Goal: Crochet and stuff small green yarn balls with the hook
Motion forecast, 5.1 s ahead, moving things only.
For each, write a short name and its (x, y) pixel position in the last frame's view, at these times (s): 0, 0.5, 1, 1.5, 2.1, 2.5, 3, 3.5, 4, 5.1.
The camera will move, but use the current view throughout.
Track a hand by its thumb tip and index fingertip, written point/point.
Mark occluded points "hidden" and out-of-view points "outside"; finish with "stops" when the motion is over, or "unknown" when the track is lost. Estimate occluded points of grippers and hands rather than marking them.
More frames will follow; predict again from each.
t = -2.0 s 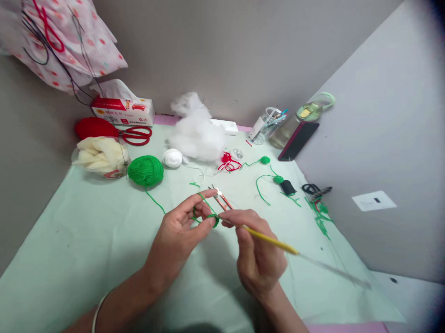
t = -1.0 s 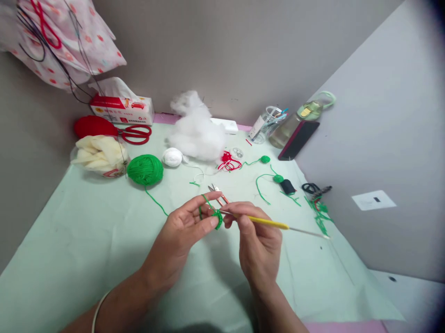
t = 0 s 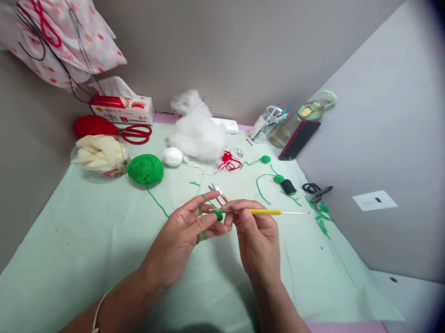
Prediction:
yellow-handled crochet hook: (262, 212) (272, 213) (254, 258) (244, 253) (277, 215) (277, 216) (270, 219) (273, 245) (267, 223) (277, 228)
left hand: (220, 209)/(220, 194) (218, 206)/(221, 192) (223, 214)/(225, 197) (222, 213)/(222, 193) (213, 207)/(218, 204) (216, 210)/(221, 208) (224, 213)/(217, 188) (219, 213)/(210, 183) (222, 213)/(222, 192) (217, 214)/(217, 193)
right hand: (241, 207)/(231, 207) (252, 210)/(239, 212) (231, 227)/(218, 219) (227, 224)/(215, 215) (255, 210)/(244, 210) (252, 211)/(242, 210) (246, 212)/(237, 210) (238, 229)/(225, 220) (241, 214)/(229, 213) (247, 220)/(234, 216)

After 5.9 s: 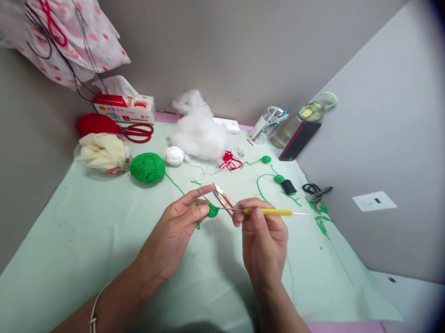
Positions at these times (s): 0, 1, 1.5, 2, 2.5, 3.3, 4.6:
yellow-handled crochet hook: (269, 212) (266, 210) (275, 238) (275, 243) (240, 253) (267, 207) (247, 246)
small green crochet ball in progress: (212, 211) (221, 214) (215, 215) (218, 216) (218, 217) (219, 219) hidden
left hand: (211, 202)/(215, 186) (222, 210)/(225, 196) (216, 211)/(217, 193) (220, 208)/(224, 195) (222, 209)/(225, 196) (217, 213)/(219, 195) (222, 211)/(222, 192)
right hand: (254, 206)/(243, 207) (245, 206)/(235, 206) (243, 224)/(231, 217) (240, 225)/(229, 216) (226, 223)/(217, 214) (252, 207)/(238, 209) (225, 220)/(218, 212)

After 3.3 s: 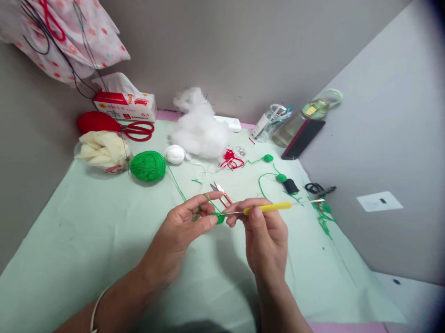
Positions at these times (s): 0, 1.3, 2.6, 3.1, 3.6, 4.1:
yellow-handled crochet hook: (269, 207) (248, 247) (252, 257) (240, 252) (266, 212) (274, 211)
right hand: (253, 206)/(239, 208) (225, 220)/(218, 212) (231, 225)/(218, 216) (224, 224)/(214, 214) (245, 209)/(234, 207) (257, 209)/(244, 211)

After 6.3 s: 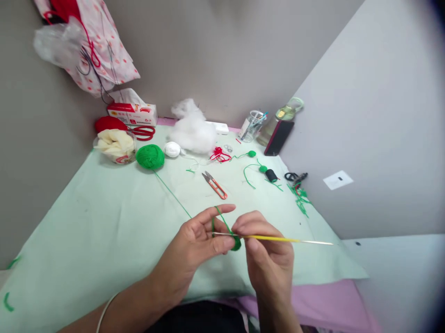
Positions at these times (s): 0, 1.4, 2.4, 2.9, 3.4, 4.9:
yellow-handled crochet hook: (271, 239) (259, 253) (256, 253) (257, 257) (258, 262) (231, 290)
small green crochet ball in progress: (235, 242) (201, 247) (201, 251) (203, 254) (204, 252) hidden
left hand: (239, 236)/(236, 207) (203, 243)/(206, 222) (204, 242)/(207, 224) (206, 246)/(207, 226) (206, 246)/(204, 215) (212, 254)/(198, 209)
right hand: (245, 238)/(239, 234) (239, 242)/(228, 241) (239, 246)/(225, 247) (239, 249)/(225, 252) (235, 253)/(223, 252) (212, 261)/(202, 255)

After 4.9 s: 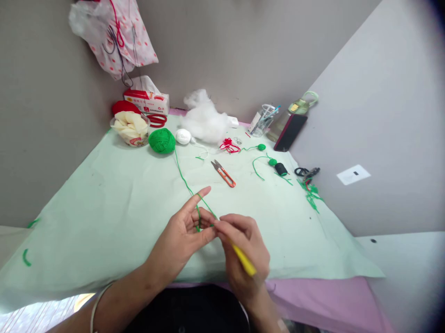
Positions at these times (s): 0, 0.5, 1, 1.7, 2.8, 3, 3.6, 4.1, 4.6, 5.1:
yellow-handled crochet hook: (243, 259) (261, 232) (269, 219) (274, 250) (267, 216) (275, 223) (268, 251) (237, 267) (267, 219) (272, 250)
left hand: (224, 225)/(209, 188) (225, 223)/(223, 202) (222, 221)/(223, 201) (221, 215)/(224, 200) (226, 223)/(230, 206) (224, 226)/(226, 206) (221, 215)/(224, 202) (225, 218)/(228, 204) (227, 222)/(227, 205) (222, 221)/(222, 202)
right hand: (223, 234)/(215, 224) (238, 223)/(229, 221) (255, 217)/(241, 219) (244, 233)/(234, 224) (255, 213)/(243, 218) (255, 221)/(241, 222) (241, 233)/(231, 224) (229, 234)/(220, 223) (250, 215)/(237, 216) (240, 235)/(228, 225)

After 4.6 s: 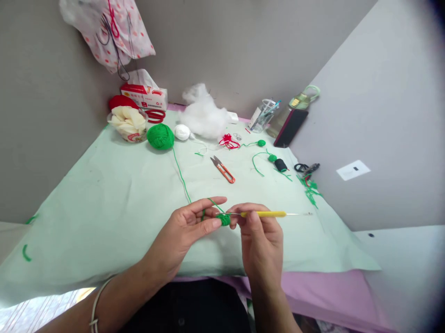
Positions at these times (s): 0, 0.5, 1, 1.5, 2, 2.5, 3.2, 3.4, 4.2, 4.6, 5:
yellow-handled crochet hook: (266, 214) (271, 243) (265, 224) (267, 210) (329, 228) (352, 227) (277, 233) (285, 222) (283, 230) (277, 217) (281, 239)
small green crochet ball in progress: (224, 219) (216, 218) (225, 221) (217, 225) (320, 272) (334, 250) (235, 244) (245, 227) (240, 227) (248, 226) (237, 247)
left hand: (226, 216)/(227, 200) (221, 216)/(221, 197) (226, 221)/(227, 198) (224, 224)/(231, 201) (222, 244)/(225, 230) unknown
right hand: (249, 209)/(236, 211) (239, 229)/(226, 219) (242, 216)/(232, 215) (257, 208)/(247, 214) (327, 244)/(308, 254) (341, 231)/(322, 231) (254, 227)/(241, 228) (263, 215)/(252, 214) (253, 220)/(245, 217) (262, 211)/(252, 212) (253, 236)/(243, 235)

